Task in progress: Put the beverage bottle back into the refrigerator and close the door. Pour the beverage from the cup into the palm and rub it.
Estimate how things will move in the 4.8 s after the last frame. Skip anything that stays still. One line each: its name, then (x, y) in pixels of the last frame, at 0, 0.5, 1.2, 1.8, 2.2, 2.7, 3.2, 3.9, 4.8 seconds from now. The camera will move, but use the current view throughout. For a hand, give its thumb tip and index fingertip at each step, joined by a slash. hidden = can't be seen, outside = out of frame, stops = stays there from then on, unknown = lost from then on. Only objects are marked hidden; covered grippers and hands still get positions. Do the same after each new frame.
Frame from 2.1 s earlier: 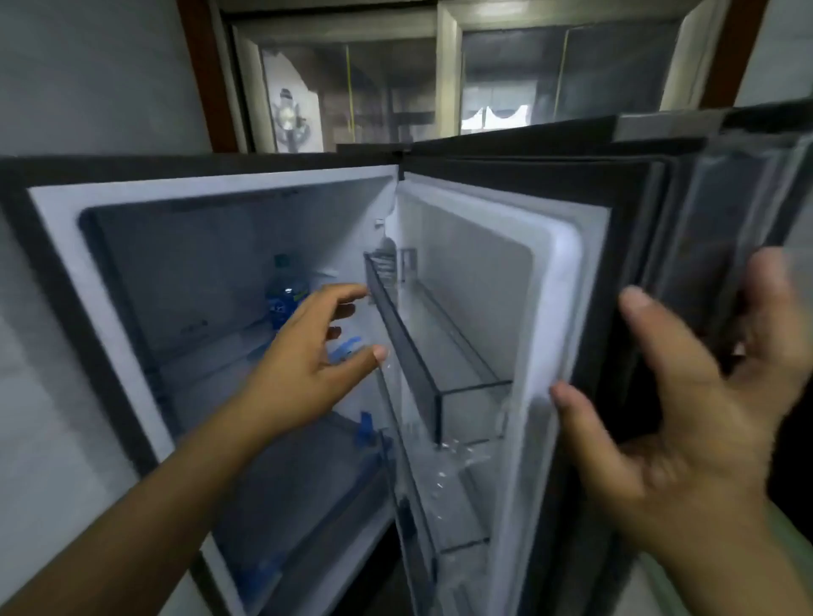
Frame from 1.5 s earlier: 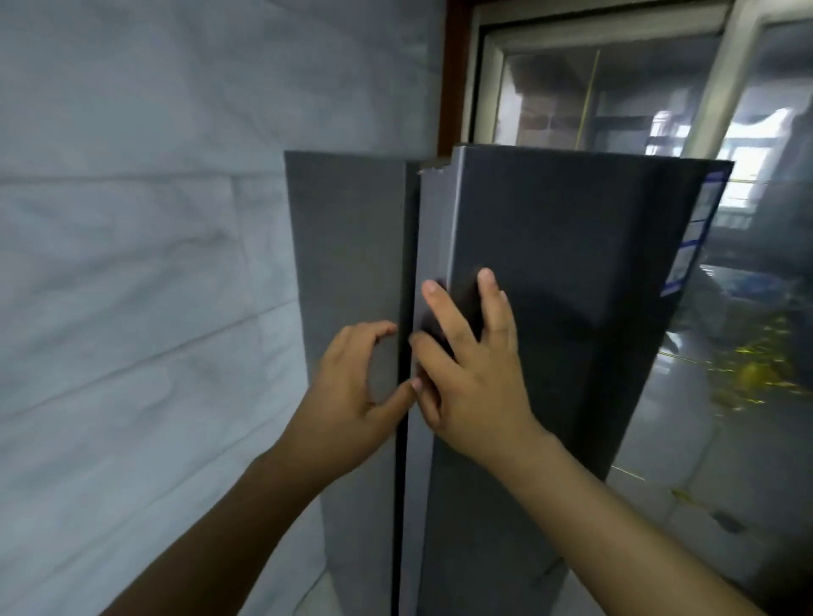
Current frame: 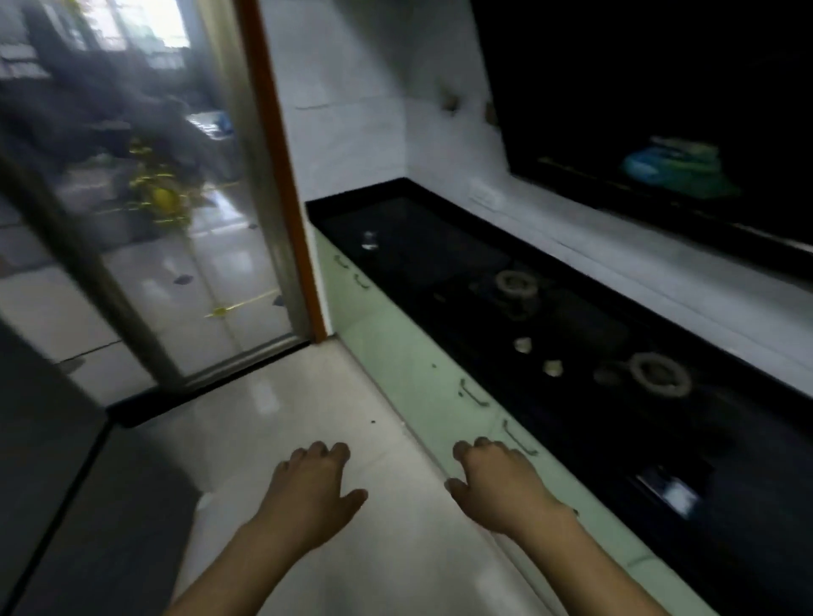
small glass cup with handle: hidden outside outside outside outside outside (586, 394) (402, 283) (359, 228)
left hand: (370, 484)/(350, 452) (634, 481)/(615, 445) outside outside outside (795, 482)/outside (549, 360)/(575, 394) (378, 273)/(402, 291) (347, 230)/(365, 245)
right hand: (446, 475)/(456, 453) (706, 529)/(713, 520) outside outside outside outside (574, 408)/(579, 379) (396, 293)/(397, 274) (350, 236)/(361, 232)

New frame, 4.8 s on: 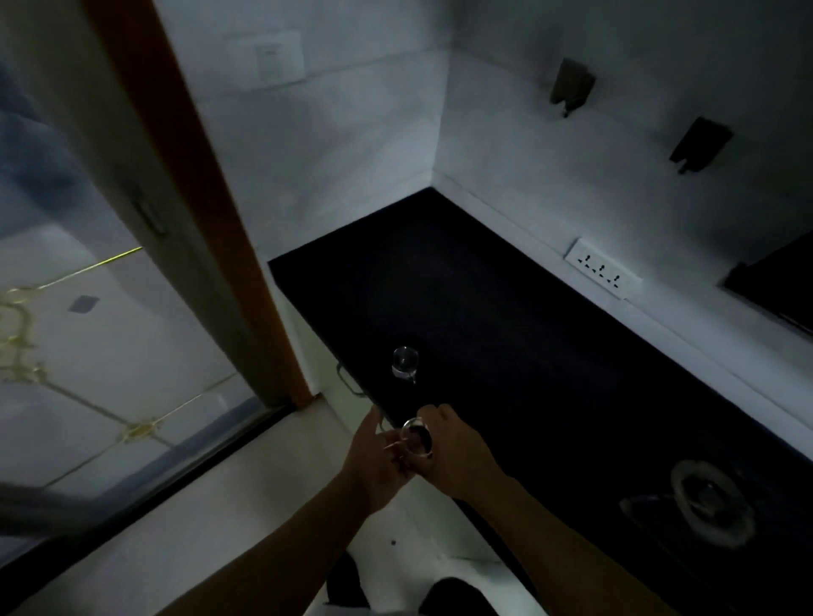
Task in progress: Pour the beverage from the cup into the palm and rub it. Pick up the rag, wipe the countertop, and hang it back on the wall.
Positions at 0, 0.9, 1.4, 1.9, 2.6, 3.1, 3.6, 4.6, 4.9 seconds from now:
small glass cup with handle: (418, 438) (423, 388) (426, 384) (435, 394) hidden hidden hidden hidden hidden
left hand: (380, 408)/(417, 433) (392, 385)/(410, 416) (407, 402)/(407, 420) (480, 483)/(480, 442) outside unknown
right hand: (398, 452)/(416, 425) (414, 408)/(429, 381) (425, 411)/(438, 383) (488, 492)/(518, 458) outside unknown

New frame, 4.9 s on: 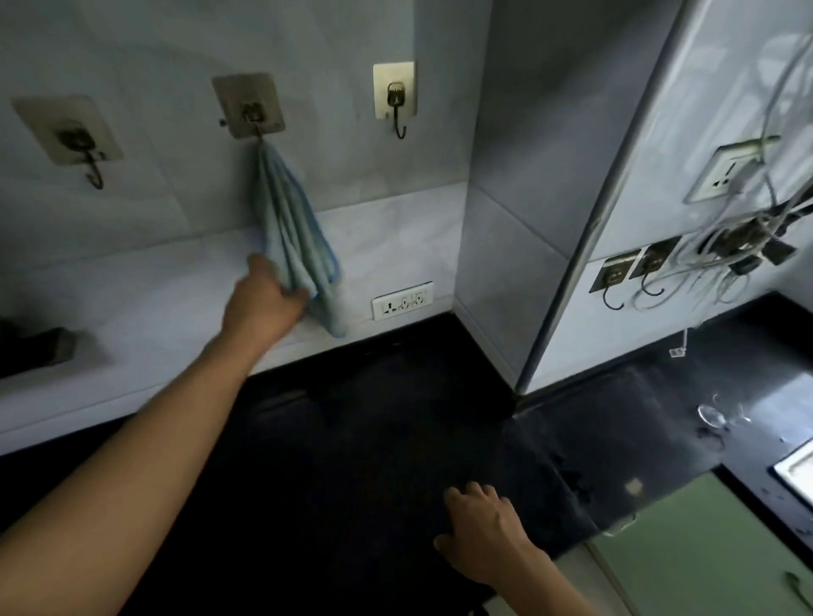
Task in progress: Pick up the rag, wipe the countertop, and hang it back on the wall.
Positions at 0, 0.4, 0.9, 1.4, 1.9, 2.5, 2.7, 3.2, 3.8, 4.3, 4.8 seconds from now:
light blue polka-dot rag: (299, 241) (290, 216) (418, 389) (425, 498) (468, 471) outside (387, 520) (251, 590) (523, 449) outside (364, 415)
left hand: (310, 292)/(273, 274) (290, 184)/(282, 193) (429, 406)/(417, 397) outside outside outside outside outside outside outside outside
right hand: (435, 536)/(448, 498) (467, 476)/(474, 450) (414, 380)/(402, 393) (433, 545)/(430, 496) (462, 505)/(469, 473) outside (396, 552)/(375, 531) outside/(243, 605) (520, 487)/(522, 463) outside (360, 446)/(356, 424)

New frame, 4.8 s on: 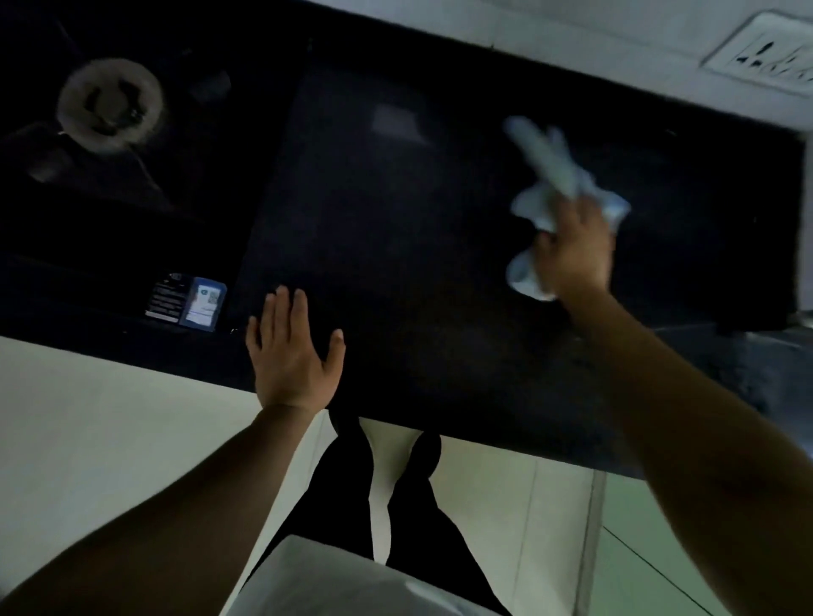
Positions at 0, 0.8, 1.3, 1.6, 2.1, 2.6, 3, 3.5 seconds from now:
light blue polka-dot rag: (559, 203) (387, 369) (694, 300) outside outside outside hidden outside
left hand: (333, 332)/(293, 293) (360, 320)/(338, 273) (688, 185)/(647, 217) unknown
right hand: (547, 239)/(555, 209) (400, 350)/(383, 353) outside outside outside unknown

